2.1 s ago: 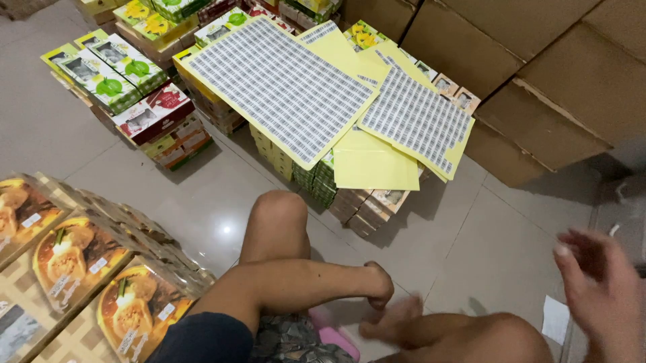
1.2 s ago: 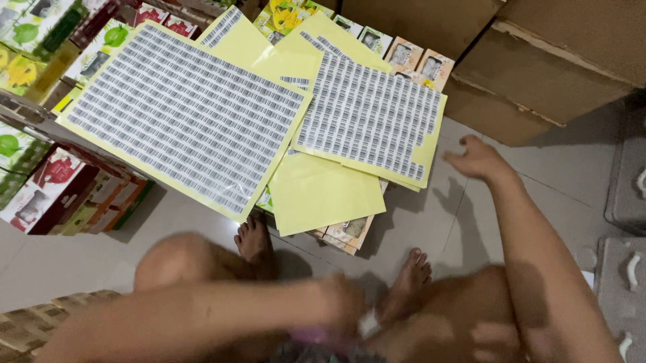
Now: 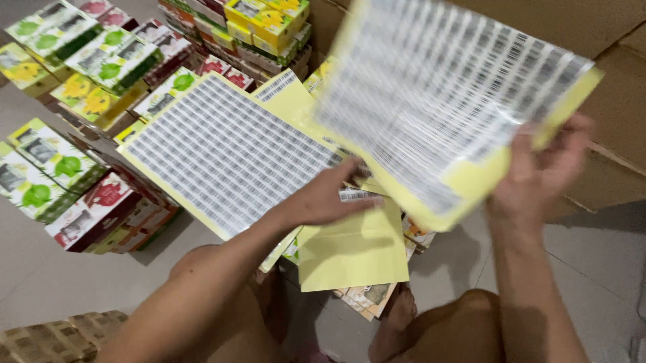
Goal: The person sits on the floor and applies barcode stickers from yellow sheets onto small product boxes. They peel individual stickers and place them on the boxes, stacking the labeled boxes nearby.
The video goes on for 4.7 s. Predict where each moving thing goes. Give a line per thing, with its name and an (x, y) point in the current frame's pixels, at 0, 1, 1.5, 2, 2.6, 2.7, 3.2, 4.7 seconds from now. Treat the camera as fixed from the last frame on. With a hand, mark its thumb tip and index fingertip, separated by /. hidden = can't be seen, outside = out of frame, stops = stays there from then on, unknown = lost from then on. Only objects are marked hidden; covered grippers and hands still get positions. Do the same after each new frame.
nearly full yellow barcode sheet: (449, 101) (213, 128) stops
folded yellow sheet with several barcode rows: hidden (359, 159) (365, 147) (366, 144) (394, 124) (385, 139) (262, 156) (265, 182)
folded yellow sheet with few barcodes: (371, 110) (371, 110) (371, 110) (371, 110) (371, 110) (371, 110) (371, 110) (243, 141)
half-used yellow barcode sheet: (353, 242) (353, 242) (353, 242) (353, 242) (353, 242) (353, 242) (353, 242) (342, 218)
left hand: (380, 200)/(372, 168) (301, 173)/(259, 106) unknown
right hand: (524, 124)/(555, 115) (391, 171)/(408, 164) (398, 153)/(417, 167) (395, 154)/(416, 170) (479, 111)/(476, 105) (461, 113)/(467, 107) (428, 148)/(439, 131) (371, 173)/(383, 164)

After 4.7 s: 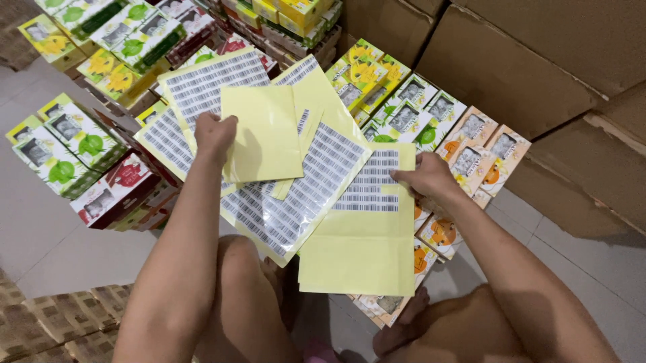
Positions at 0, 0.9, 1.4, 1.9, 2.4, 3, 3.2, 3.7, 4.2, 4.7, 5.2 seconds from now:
half-used yellow barcode sheet: (358, 220) (435, 137) (421, 66) (425, 122) (413, 65) (361, 53) (403, 112) (405, 175) (377, 209) (410, 161) (414, 166)
left hand: (238, 122)/(225, 118) (352, 114)/(346, 136) (312, 90)/(327, 88) (337, 116)/(343, 87) (324, 84)/(310, 114) (365, 94)/(368, 103) (360, 137)/(351, 144) (338, 125)/(340, 125) (379, 153)/(361, 177) (299, 107)/(368, 113) (389, 141)/(391, 128)
right hand: (393, 175)/(407, 165) (523, 106)/(528, 102) (487, 117)/(484, 120) (486, 129)/(510, 106) (481, 111)/(475, 102) (396, 143)/(417, 160) (427, 140)/(478, 111) (486, 139)/(493, 131) (406, 198)/(413, 191) (449, 156)/(458, 180) (451, 145)/(454, 154)

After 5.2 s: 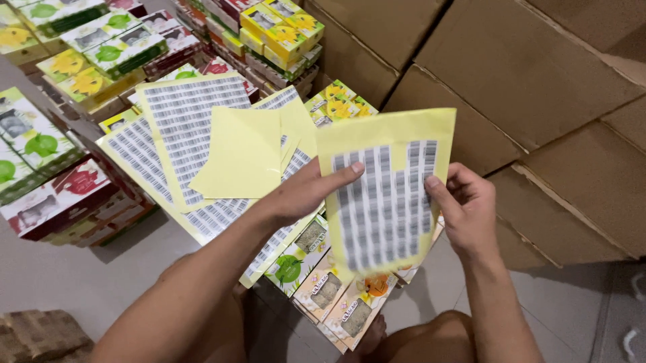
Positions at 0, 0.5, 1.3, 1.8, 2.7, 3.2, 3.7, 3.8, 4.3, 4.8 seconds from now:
half-used yellow barcode sheet: (386, 194) (361, 242) (363, 225) (344, 201) (330, 187) (321, 187) (370, 192) (381, 186) (374, 154) (410, 261)
small orange product box: (432, 203) (432, 203) (432, 203) (432, 203) (429, 194) (445, 167) (453, 179) stops
white barcode sticker: hidden hidden hidden (437, 219) hidden hidden (464, 188) stops
left hand: (373, 167)/(370, 158) (372, 199)/(379, 202) (362, 185)/(359, 206) (312, 141)/(316, 165) (299, 132)/(304, 147) (301, 133)/(303, 151) (352, 155)/(333, 127) (359, 184)/(333, 136) (322, 142)/(323, 132) (404, 233)/(403, 243)
right hand: (419, 177)/(421, 185) (392, 227)/(398, 229) (376, 203)/(375, 200) (438, 218)/(440, 214) (398, 202)/(441, 190) (433, 179)/(457, 160) (391, 188)/(390, 182) (411, 199)/(412, 183) (444, 214)/(445, 207) (434, 225)/(460, 210)

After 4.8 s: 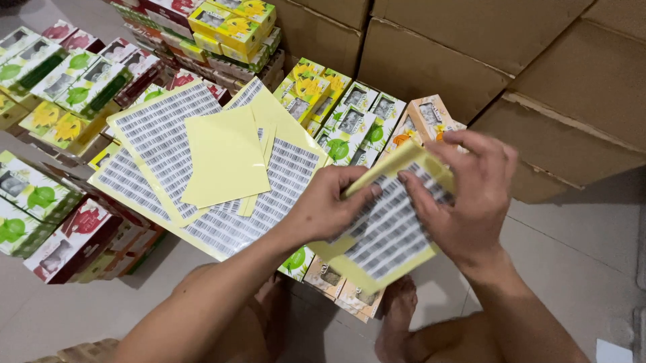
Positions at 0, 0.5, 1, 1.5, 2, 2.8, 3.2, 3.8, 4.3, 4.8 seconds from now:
half-used yellow barcode sheet: (389, 217) (387, 210) (391, 217) (372, 214) (371, 221) (308, 136) (314, 140) (324, 141) (315, 144) (297, 135)
small orange product box: (361, 297) (361, 297) (361, 297) (361, 297) (361, 297) (361, 297) (361, 297) (361, 297) (367, 278) (358, 289)
small orange product box: (326, 276) (326, 276) (326, 276) (326, 276) (326, 276) (326, 276) (326, 276) (326, 276) (326, 276) (325, 263)
white barcode sticker: hidden hidden hidden hidden (374, 193) (365, 256) (365, 256) (365, 256) hidden hidden
white barcode sticker: hidden hidden hidden hidden hidden (356, 233) (375, 224) (334, 238) (334, 238) hidden
left hand: (379, 191)/(381, 201) (389, 189)/(398, 205) (380, 167)/(381, 196) (368, 189)/(380, 159) (363, 191)/(379, 172) (263, 113)/(270, 120) (268, 114)/(275, 119) (274, 115)/(280, 113) (258, 113)/(263, 123) (243, 112)/(249, 109)
right hand: (403, 176)/(425, 154) (395, 192)/(396, 180) (390, 198)/(403, 168) (380, 187)/(398, 148) (380, 190)/(391, 159) (365, 254)/(361, 234) (374, 248)/(379, 227) (345, 230)/(356, 218) (378, 279)/(361, 259) (361, 256)/(323, 245)

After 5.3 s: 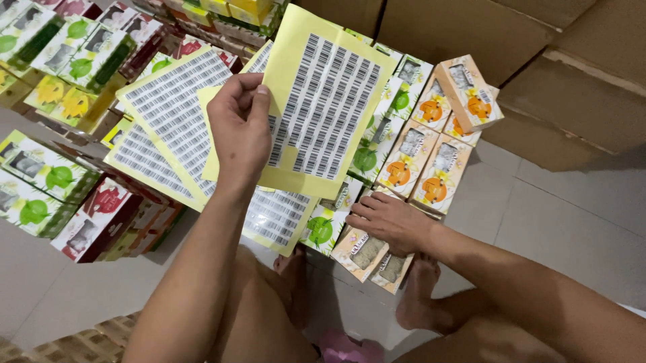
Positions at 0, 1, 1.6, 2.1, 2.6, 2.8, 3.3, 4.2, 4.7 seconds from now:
half-used yellow barcode sheet: (323, 106) hidden hidden hidden hidden (398, 128) (435, 238) (377, 214) (370, 212)
small orange product box: (394, 267) (488, 184) (506, 163) stops
small orange product box: (365, 245) (502, 170) (479, 156) stops
right hand: (384, 234)/(358, 223) (478, 172)/(518, 178) (464, 172)/(498, 164) (466, 184)/(480, 163) (474, 178)/(489, 156) (508, 167)/(524, 155) (486, 202)/(490, 203) (412, 181)/(411, 172) (413, 184)/(412, 179)

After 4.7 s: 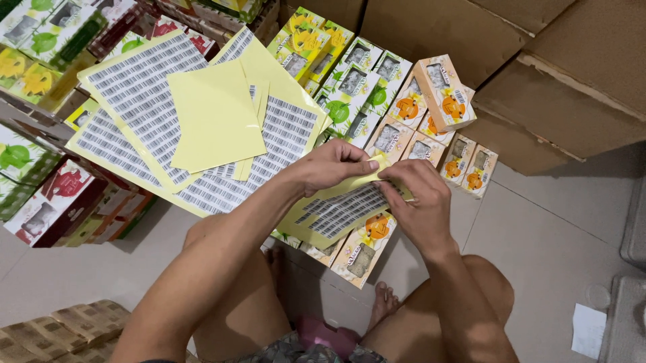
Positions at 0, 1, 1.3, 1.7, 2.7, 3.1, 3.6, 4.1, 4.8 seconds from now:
half-used yellow barcode sheet: (338, 207) (323, 131) (310, 125) (323, 154) (328, 132) (330, 138) (319, 135) (312, 137) (291, 121)
small orange product box: (364, 249) (364, 249) (364, 249) (364, 249) (364, 249) (364, 249) (363, 264) (358, 262) (382, 246)
small orange product box: (323, 252) (323, 252) (323, 252) (323, 252) (323, 252) (323, 252) (323, 252) (335, 237) (382, 226)
white barcode sticker: (378, 183) (349, 214) (332, 201) (332, 203) (333, 210) (333, 210) (333, 210) hidden hidden
white barcode sticker: hidden hidden hidden hidden (377, 230) (360, 236) hidden hidden hidden
left hand: (375, 163)/(371, 177) (279, 73)/(278, 96) (263, 67)/(258, 96) (305, 95)/(306, 113) (284, 72)/(271, 100) (290, 79)/(279, 107) (279, 74)/(267, 102) (278, 76)/(266, 102) (239, 66)/(242, 92)
right hand: (381, 180)/(380, 175) (354, 216)/(356, 207) (331, 214)/(338, 207) (418, 152)/(422, 155) (382, 228)/(377, 229) (378, 230)/(371, 220) (377, 267)/(350, 246) (359, 246)/(328, 212) (393, 234)/(397, 201)

